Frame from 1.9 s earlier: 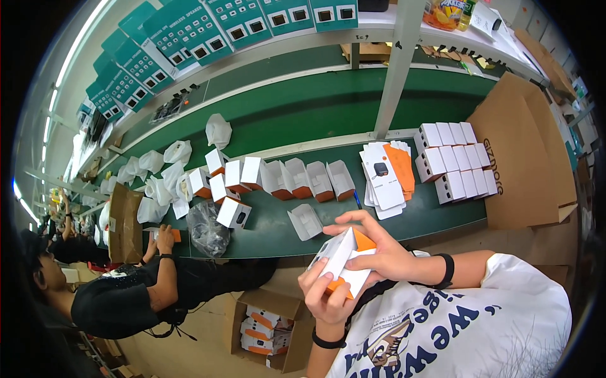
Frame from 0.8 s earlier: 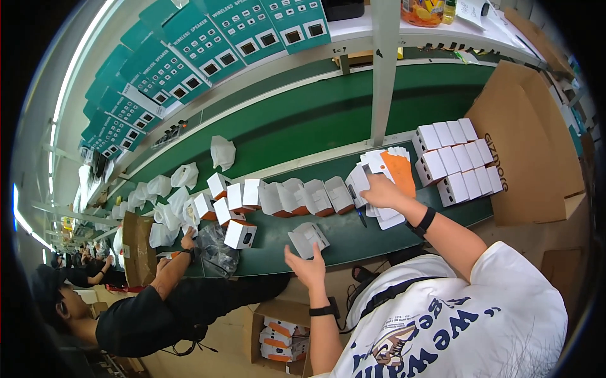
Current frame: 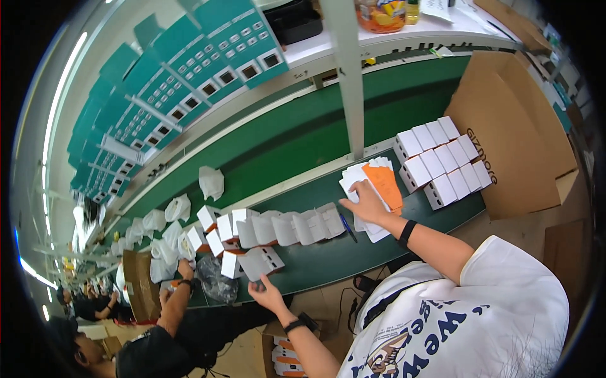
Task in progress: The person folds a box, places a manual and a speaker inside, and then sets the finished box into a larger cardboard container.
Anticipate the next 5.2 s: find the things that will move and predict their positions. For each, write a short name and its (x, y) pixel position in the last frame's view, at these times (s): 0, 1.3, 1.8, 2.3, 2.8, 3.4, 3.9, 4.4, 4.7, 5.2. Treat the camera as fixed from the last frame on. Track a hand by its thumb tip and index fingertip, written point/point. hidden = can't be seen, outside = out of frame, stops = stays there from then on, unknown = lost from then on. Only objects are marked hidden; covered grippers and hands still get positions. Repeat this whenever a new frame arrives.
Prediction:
white and orange speaker box: (375, 192) (352, 278) (332, 317) (326, 316) (326, 316) (337, 313) (317, 314) (303, 273) (289, 270) (292, 266)
left hand: (261, 276)/(252, 281) (351, 288)/(324, 264) (347, 313)/(309, 306) (334, 306)/(311, 313) (335, 310)/(312, 312) (373, 307)/(328, 320) (324, 309)/(301, 316) (296, 278)/(303, 267) (282, 289)/(297, 280) (314, 280)/(320, 276)
right hand: (340, 204)/(351, 188) (359, 284)/(367, 257) (345, 328)/(340, 297) (340, 326)/(336, 293) (342, 321)/(337, 299) (346, 295)/(340, 279) (347, 298)/(324, 263) (309, 288)/(291, 267) (320, 277)/(320, 271) (363, 189)/(377, 168)

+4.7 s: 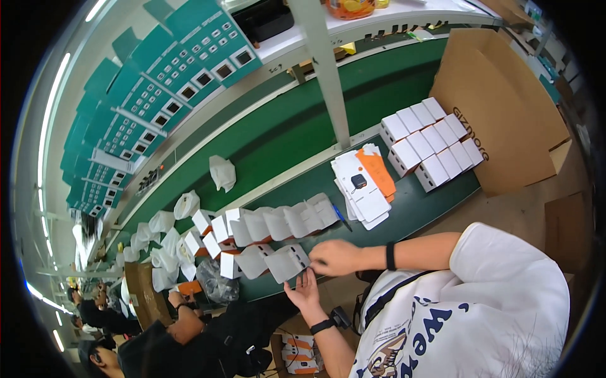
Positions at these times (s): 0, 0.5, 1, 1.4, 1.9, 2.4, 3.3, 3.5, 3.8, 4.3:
white and orange speaker box: (366, 184) (369, 185) (375, 211) (355, 259) (330, 301) (335, 312) (336, 293) (339, 290) (344, 287) (327, 283)
left hand: (283, 281)/(298, 272) (313, 270)/(320, 266) (365, 239)/(334, 219) (343, 264)/(340, 257) (348, 304)/(288, 281) (360, 302)/(326, 308) (360, 289)/(312, 292) (366, 283)/(328, 290) (376, 283)/(339, 300) (294, 285)/(294, 275)
right hand: (319, 266)/(318, 260) (357, 176)/(370, 154) (384, 185)/(389, 179) (361, 243)/(368, 218) (348, 294)/(344, 269) (358, 315)/(347, 286) (349, 291)/(352, 271) (348, 287)/(352, 271) (352, 280)/(331, 251) (364, 281)/(339, 248)

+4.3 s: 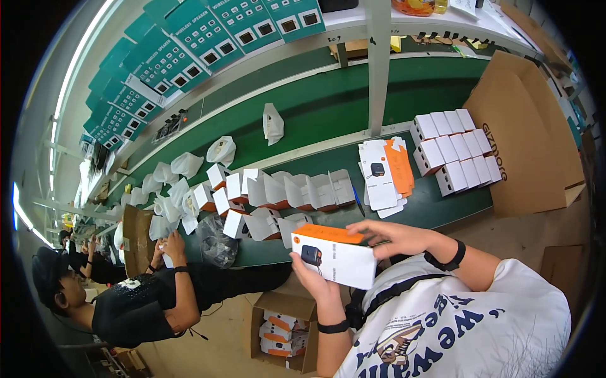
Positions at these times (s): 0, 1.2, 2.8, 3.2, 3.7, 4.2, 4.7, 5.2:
white and orange speaker box: (333, 257) (318, 227) stops
white and orange speaker box: (385, 173) (380, 178) (353, 234) (348, 251) (346, 256) (350, 257) (346, 257) (342, 261)
left hand: (296, 256)/(298, 246) (356, 249)/(357, 253) (363, 243)/(319, 227) (349, 261)/(309, 248) (356, 266)/(311, 257) (353, 262)/(331, 261) (344, 264)/(324, 265) (347, 270)/(320, 260)
right hand: (372, 259)/(350, 225) (377, 173)/(389, 150) (365, 251)/(365, 217) (362, 263)/(364, 236) (363, 269)/(368, 244) (355, 261)/(365, 226) (352, 267)/(353, 238) (354, 273)/(349, 253)

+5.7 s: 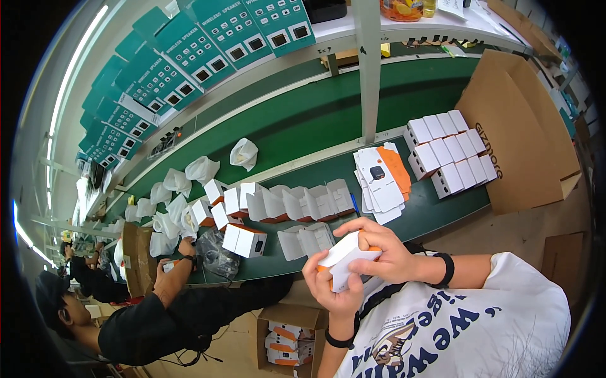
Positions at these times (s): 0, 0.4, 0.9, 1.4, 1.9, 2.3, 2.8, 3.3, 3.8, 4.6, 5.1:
white and orange speaker box: (347, 260) (351, 261) (345, 273) (337, 275) (319, 283) (276, 281) (278, 253) stops
white and orange speaker box: (383, 177) (383, 177) (383, 177) (383, 177) (383, 177) (383, 177) (382, 180) (389, 183) (369, 234) (341, 280) (342, 275)
left hand: (366, 266)/(339, 260) (373, 268)/(341, 279) (370, 280)/(329, 290) (357, 281)/(331, 287) (302, 307)/(280, 296) (271, 286)/(279, 275) (275, 263)/(290, 268) (327, 273)/(331, 280) (360, 242)/(356, 229) (360, 282)/(318, 276) (352, 274)/(323, 279)
right hand: (354, 267)/(364, 256) (356, 262)/(338, 227) (356, 267)/(331, 232) (351, 269)/(324, 236) (344, 287)/(325, 256) (361, 224)/(361, 217) (370, 180)/(387, 150) (387, 168)/(390, 150) (376, 224)/(383, 191) (360, 281)/(354, 259) (355, 286)/(350, 255)

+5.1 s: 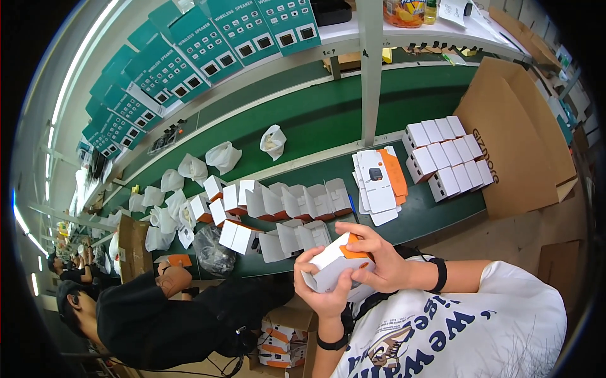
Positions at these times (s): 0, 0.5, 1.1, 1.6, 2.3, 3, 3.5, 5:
white and orange speaker box: (341, 264) (345, 254) (348, 255) (300, 288) (262, 260) stops
white and orange speaker box: (382, 179) (382, 179) (382, 179) (382, 179) (380, 184) (384, 184) (384, 220) (316, 268)
left hand: (349, 268)/(320, 272) (361, 265)/(326, 260) (371, 270)/(341, 278) (275, 290)/(281, 271) (261, 270)/(274, 275) (354, 256)/(348, 266) (372, 221)/(370, 215) (321, 274)/(299, 266)
right hand: (352, 279)/(348, 248) (357, 260)/(364, 248) (350, 262)/(335, 220) (330, 290)/(314, 273) (366, 183)/(382, 158) (386, 175)/(393, 157) (403, 198)/(402, 178) (324, 274)/(310, 249)

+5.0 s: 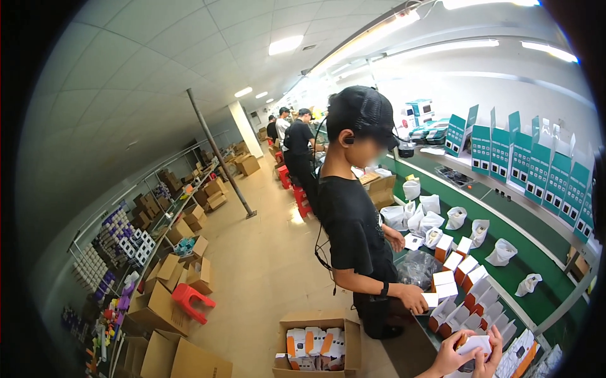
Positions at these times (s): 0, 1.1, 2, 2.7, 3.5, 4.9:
white and orange speaker box: (475, 346) (492, 344) (475, 348) (481, 374) (487, 350) (487, 350)
white and orange speaker box: hidden hidden (521, 351) (521, 351) (510, 358) (476, 372)
left hand: (479, 349)/(469, 336) (485, 366)/(480, 350) (437, 344)/(439, 332) (423, 340)/(422, 338) outside (470, 370)/(475, 355)
right hand: (479, 351)/(490, 333) (489, 353)/(504, 324) (467, 370)/(484, 344) (477, 377)/(489, 372) (511, 350)/(527, 348) (470, 376)/(486, 370)

